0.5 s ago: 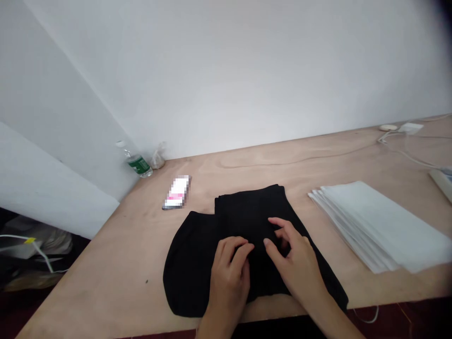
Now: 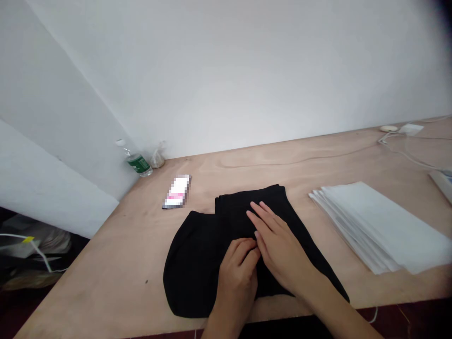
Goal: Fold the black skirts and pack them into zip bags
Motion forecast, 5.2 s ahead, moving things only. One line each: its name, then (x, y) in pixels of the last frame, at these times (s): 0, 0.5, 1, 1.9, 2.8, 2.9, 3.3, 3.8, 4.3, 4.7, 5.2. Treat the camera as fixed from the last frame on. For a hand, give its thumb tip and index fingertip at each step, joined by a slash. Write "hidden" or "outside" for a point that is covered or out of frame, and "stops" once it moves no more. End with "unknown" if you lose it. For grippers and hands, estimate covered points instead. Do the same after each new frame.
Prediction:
black skirt: (257, 237) (254, 232) (255, 232) (254, 244) (254, 244) (254, 244) (253, 242) (264, 244) (282, 245) (284, 242) (275, 229)
frosted zip bag: (390, 224) (390, 224) (390, 224) (349, 204) (235, 197) (233, 196) (233, 198) (228, 198) (241, 207) (249, 212) (256, 217)
left hand: (252, 255)/(268, 252) (248, 237)/(247, 217) (248, 237)/(249, 216) (248, 237)/(251, 215) (207, 236)/(216, 219) (209, 232)/(219, 217) (209, 230)/(214, 210) (208, 229)/(213, 209) (236, 238)/(245, 216) (248, 253)/(261, 221) (255, 254)/(271, 225)
right hand: (263, 234)/(248, 214) (254, 230)/(251, 212) (253, 231)/(253, 210) (325, 226)/(325, 204) (289, 256)/(280, 241) (280, 235)/(280, 212) (260, 223)/(267, 218) (278, 233)/(276, 219) (289, 229)/(292, 215) (298, 232)/(291, 222) (271, 230)/(276, 220)

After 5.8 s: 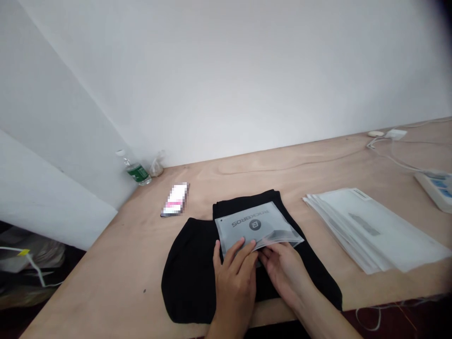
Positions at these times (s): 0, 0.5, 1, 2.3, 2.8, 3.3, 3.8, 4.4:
black skirt: (258, 232) (253, 232) (257, 235) (257, 238) (252, 240) (251, 246) (252, 247) (252, 237)
frosted zip bag: (256, 229) (255, 230) (258, 234) (257, 237) (253, 238) (252, 245) (252, 246) (252, 237)
left hand: (251, 259)/(262, 258) (247, 258)/(253, 263) (231, 275)/(236, 272) (220, 277)/(226, 277) (213, 272)/(219, 274) (221, 261)/(221, 236) (255, 251)/(244, 224) (213, 227)/(225, 218)
right hand: (264, 240)/(266, 225) (251, 222)/(245, 208) (231, 258)/(239, 218) (230, 281)/(223, 280) (278, 261)/(274, 269) (276, 260)/(269, 236) (254, 250)/(248, 226) (271, 256)/(260, 259)

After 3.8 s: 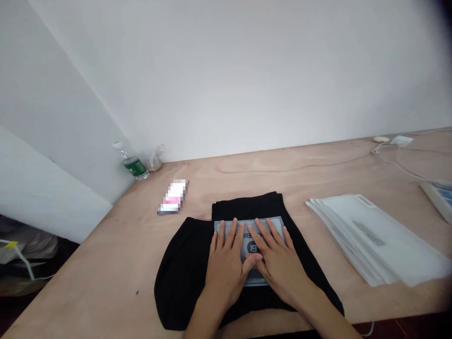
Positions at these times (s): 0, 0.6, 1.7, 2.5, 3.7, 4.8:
black skirt: (252, 250) (254, 242) (287, 174) stops
frosted zip bag: (252, 250) (254, 241) (288, 175) stops
black skirt: (254, 292) (254, 292) (256, 258) (254, 261) (252, 270) (245, 258)
left hand: (255, 255)/(245, 226) (213, 230)/(225, 219) (225, 221)/(229, 218) (215, 219)/(218, 215) (178, 333)/(186, 311) (174, 251)/(172, 239)
right hand: (254, 254)/(248, 228) (273, 264)/(262, 266) (280, 193)/(277, 190) (296, 217)/(292, 218) (340, 322)/(319, 288) (312, 250)/(313, 229)

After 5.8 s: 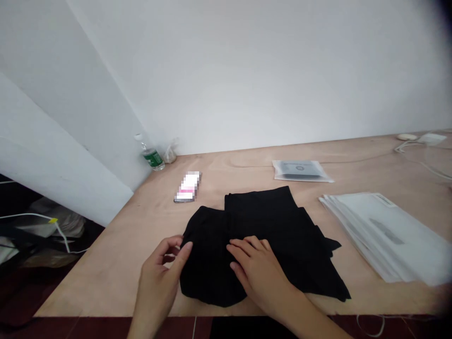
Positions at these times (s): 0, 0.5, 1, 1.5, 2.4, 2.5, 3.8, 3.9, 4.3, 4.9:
black skirt: (254, 243) (263, 240) (256, 240) (274, 236) (272, 236) stops
frosted zip bag: (395, 235) (395, 235) (395, 235) (395, 235) (395, 235) (395, 235) (395, 235) (411, 236) (362, 205) (259, 199)
left hand: (192, 244)/(187, 247) (245, 256)/(240, 244) (231, 235)/(208, 220) (264, 259)/(272, 237) (259, 257)/(276, 254) (261, 260)/(277, 255) unknown
right hand: (236, 261)/(225, 248) (270, 235)/(266, 219) (274, 243)/(267, 235) (294, 235)/(292, 221) (271, 234)/(268, 214) (268, 234)/(270, 213) (354, 229)/(363, 221) (355, 229)/(364, 223) (341, 229)/(344, 207) (294, 225)/(296, 213)

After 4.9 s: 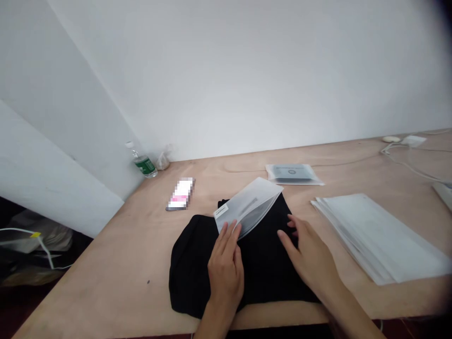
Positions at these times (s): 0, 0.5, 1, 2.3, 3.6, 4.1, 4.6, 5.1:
black skirt: (263, 247) (263, 247) (291, 263) (263, 230) (251, 229) (253, 230) (248, 231) (254, 237)
frosted zip bag: (248, 206) (243, 206) (254, 213) (255, 222) (250, 226) (251, 230) (245, 231) (252, 236)
left hand: (233, 245)/(241, 225) (230, 246)/(236, 224) (244, 242)/(256, 221) (247, 256)/(268, 233) (231, 250)/(233, 254) (213, 256)/(219, 256) (209, 253)/(215, 257) (213, 258)/(221, 250)
right hand: (285, 231)/(287, 218) (262, 230)/(274, 210) (298, 253)/(291, 242) (261, 229)/(259, 223) (240, 246)/(240, 216) (227, 264)/(219, 255) (260, 252)/(252, 255) (303, 265)/(289, 251)

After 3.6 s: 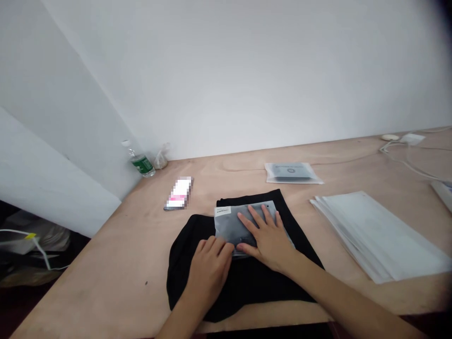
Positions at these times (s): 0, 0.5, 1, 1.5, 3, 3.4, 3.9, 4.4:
black skirt: (250, 229) (252, 231) (247, 231) (253, 238) (254, 239) (269, 183) (292, 166) (291, 169)
frosted zip bag: (249, 227) (251, 230) (246, 230) (253, 237) (254, 238) (268, 182) (295, 166) (292, 169)
left hand: (230, 250)/(232, 254) (212, 257)/(218, 257) (208, 254)/(214, 257) (212, 259)/(220, 251) (228, 219)/(226, 206) (216, 218)/(216, 209) (228, 223)/(228, 214) (229, 224)/(231, 218)
right hand: (239, 246)/(239, 216) (226, 265)/(218, 256) (259, 252)/(251, 255) (302, 265)/(288, 252) (262, 265)/(251, 253) (301, 176)/(301, 176) (300, 172)/(300, 171) (293, 184)/(291, 179)

